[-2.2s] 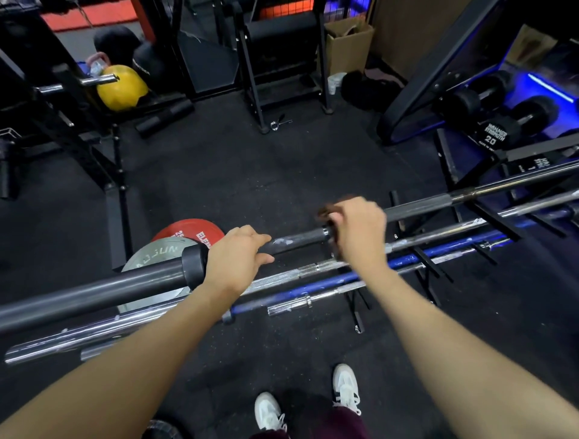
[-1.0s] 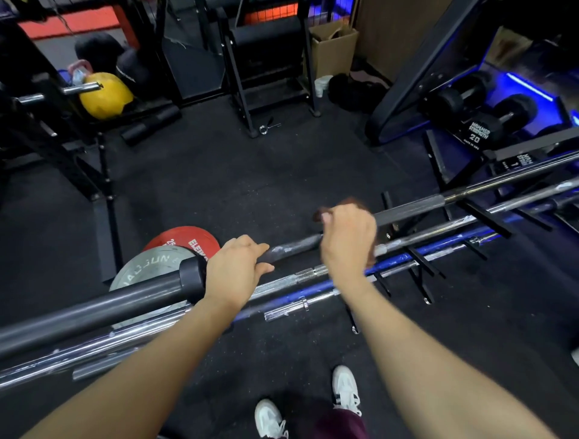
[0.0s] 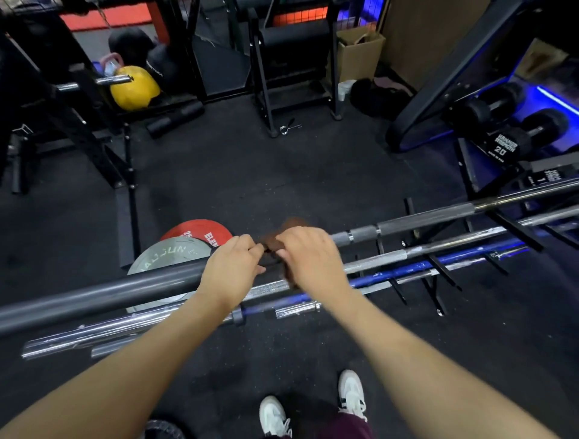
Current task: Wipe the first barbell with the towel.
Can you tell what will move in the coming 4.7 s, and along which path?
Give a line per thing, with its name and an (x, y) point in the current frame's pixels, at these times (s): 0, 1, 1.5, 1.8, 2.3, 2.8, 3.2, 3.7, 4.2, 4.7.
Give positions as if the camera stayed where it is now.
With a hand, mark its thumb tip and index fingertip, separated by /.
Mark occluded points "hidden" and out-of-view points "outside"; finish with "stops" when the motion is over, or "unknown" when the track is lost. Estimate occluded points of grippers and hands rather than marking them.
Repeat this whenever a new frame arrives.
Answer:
brown towel: (291, 246) (309, 245) (292, 247) (291, 248) (263, 254) (264, 256) (298, 250) (301, 244) (265, 251) (277, 248)
left hand: (259, 269)/(256, 254) (267, 260)/(267, 237) (267, 262)/(264, 247) (244, 292)/(229, 236) (235, 282)/(229, 242) (238, 288)/(232, 243) (238, 293)/(230, 245) (238, 291)/(230, 243) (236, 293)/(231, 253) (236, 293)/(230, 255)
right hand: (281, 253)/(284, 246) (299, 244)/(302, 241) (276, 247)/(280, 245) (281, 244)/(286, 240) (238, 249)/(242, 255) (241, 253)/(243, 257) (268, 248)/(267, 246) (275, 243)/(278, 245) (246, 245)/(250, 253) (261, 246)/(257, 254)

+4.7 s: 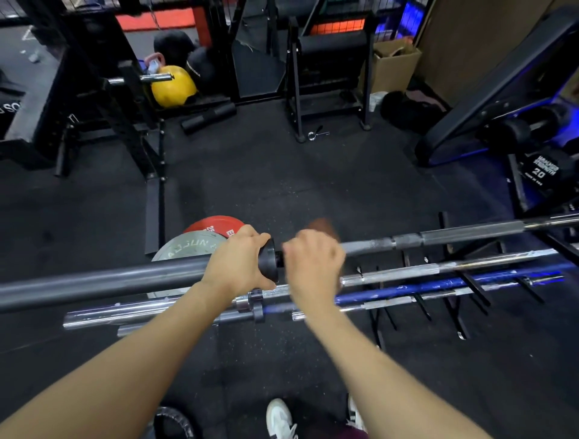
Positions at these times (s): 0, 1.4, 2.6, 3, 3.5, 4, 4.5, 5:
brown towel: (315, 246) (396, 242) (372, 252) (408, 243) (409, 244) (400, 246) (376, 249) (384, 248)
left hand: (272, 287)/(267, 249) (274, 287)/(267, 238) (273, 288)/(267, 237) (274, 285)/(266, 231) (273, 287)/(265, 232) (273, 286)/(267, 238) stops
right hand: (300, 243)/(294, 250) (392, 215)/(401, 227) (338, 226)/(344, 246) (375, 233)/(390, 225) (383, 227)/(388, 232) (377, 232)/(386, 230) (351, 239)/(358, 233) (363, 239)/(367, 235)

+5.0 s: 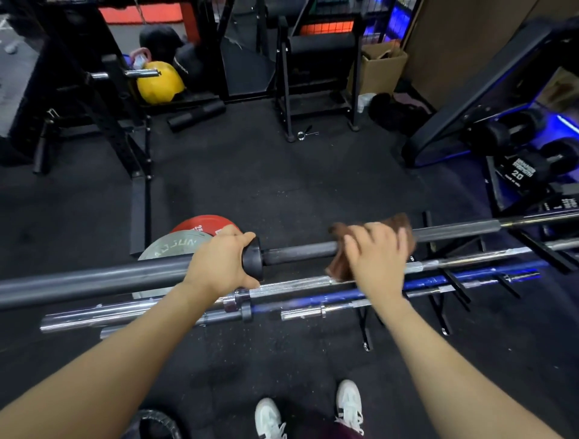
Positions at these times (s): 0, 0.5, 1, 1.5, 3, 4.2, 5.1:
brown towel: (371, 246) (371, 245) (324, 257) (319, 255) (309, 247) (262, 256) (264, 254)
left hand: (260, 285)/(255, 235) (258, 288)/(253, 240) (258, 287)/(254, 243) (261, 289)/(257, 245) (258, 282)/(246, 257) (227, 276)/(228, 265) (220, 286)/(220, 256)
right hand: (351, 238)/(354, 234) (354, 233)/(356, 231) (308, 252)/(315, 235) (295, 260)/(296, 239) (269, 245)/(274, 249) (239, 255)/(251, 234) (235, 248)/(245, 233)

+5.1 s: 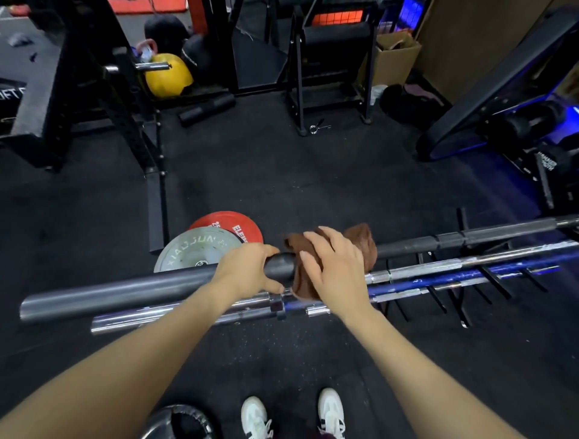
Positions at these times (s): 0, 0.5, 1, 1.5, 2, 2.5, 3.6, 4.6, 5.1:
brown towel: (331, 257) (328, 255) (343, 275) (301, 260) (276, 262) (256, 267) (101, 291) (280, 266) (188, 277)
left hand: (283, 289)/(278, 258) (281, 291)/(279, 260) (236, 287)/(227, 245) (214, 291)/(211, 254) (212, 286)/(214, 265) (159, 297)/(150, 261) (16, 299)/(20, 283) (160, 288)/(165, 270) (27, 286)/(25, 296)
right hand: (304, 251)/(307, 236) (301, 238)/(308, 233) (335, 269)/(326, 249) (277, 269)/(288, 250) (245, 271)/(254, 250) (217, 278)/(228, 252) (80, 311)/(54, 274) (252, 277)/(257, 237) (137, 295)/(152, 251)

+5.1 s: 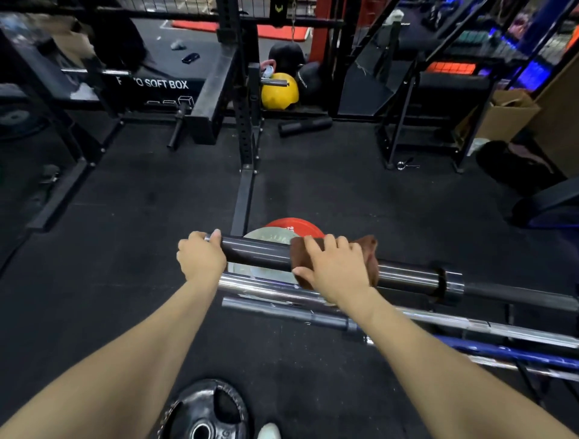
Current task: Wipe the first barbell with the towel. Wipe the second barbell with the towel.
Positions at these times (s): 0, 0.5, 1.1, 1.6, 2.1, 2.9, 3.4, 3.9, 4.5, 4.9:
brown towel: (335, 262) (303, 258) (260, 254) (389, 271) (410, 309) (390, 329) (372, 308) (364, 291) (369, 314) (367, 308)
left hand: (213, 230)/(203, 237) (219, 247)/(216, 244) (201, 250)/(201, 245) (248, 253)/(220, 246) (328, 281)/(305, 256) (349, 316)/(340, 297) (343, 313)/(340, 285) (344, 313)/(333, 302) stops
right hand: (294, 262)/(307, 231) (285, 279)/(284, 241) (217, 253)/(220, 225) (369, 298)/(365, 254) (419, 354)/(398, 324) (394, 314)/(398, 293) (356, 301)/(366, 277) (357, 273)/(359, 274) (359, 308)/(360, 300) (363, 298)/(363, 292)

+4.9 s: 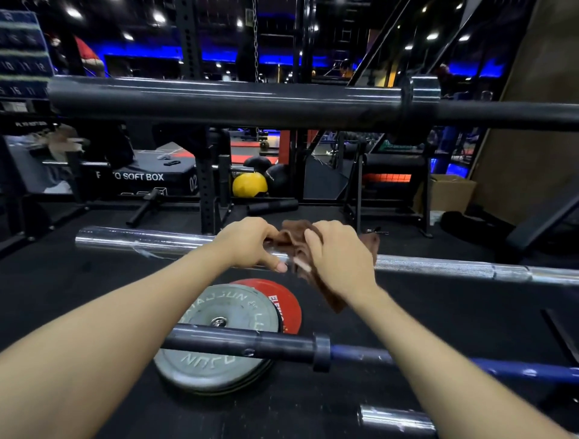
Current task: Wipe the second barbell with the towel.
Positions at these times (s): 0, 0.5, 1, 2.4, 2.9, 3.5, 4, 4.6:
brown towel: (324, 258) (320, 252) (323, 255) (285, 258) (248, 256) (241, 257) (237, 255) (254, 258)
left hand: (288, 269)/(274, 254) (283, 278)/(281, 234) (284, 270)/(276, 240) (321, 246)/(306, 233) (286, 261)/(276, 233) (280, 237)/(273, 231) (276, 232)/(268, 235) (296, 242)/(291, 232)
right hand: (312, 229)/(315, 237) (313, 220)/(317, 235) (316, 219)/(317, 226) (341, 245)/(330, 223) (313, 282)/(323, 234) (314, 281)/(325, 237) (317, 282)/(327, 236) (312, 252)/(323, 251)

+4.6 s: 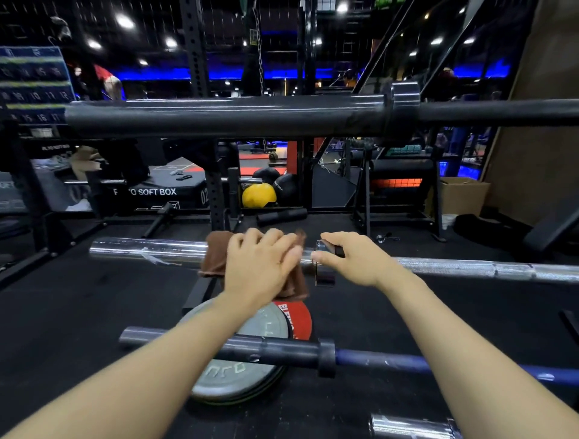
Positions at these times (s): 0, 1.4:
brown towel: (255, 262) (202, 260)
left hand: (295, 246)/(291, 237) (235, 241)/(232, 241)
right hand: (311, 255)/(322, 254) (325, 241)/(323, 238)

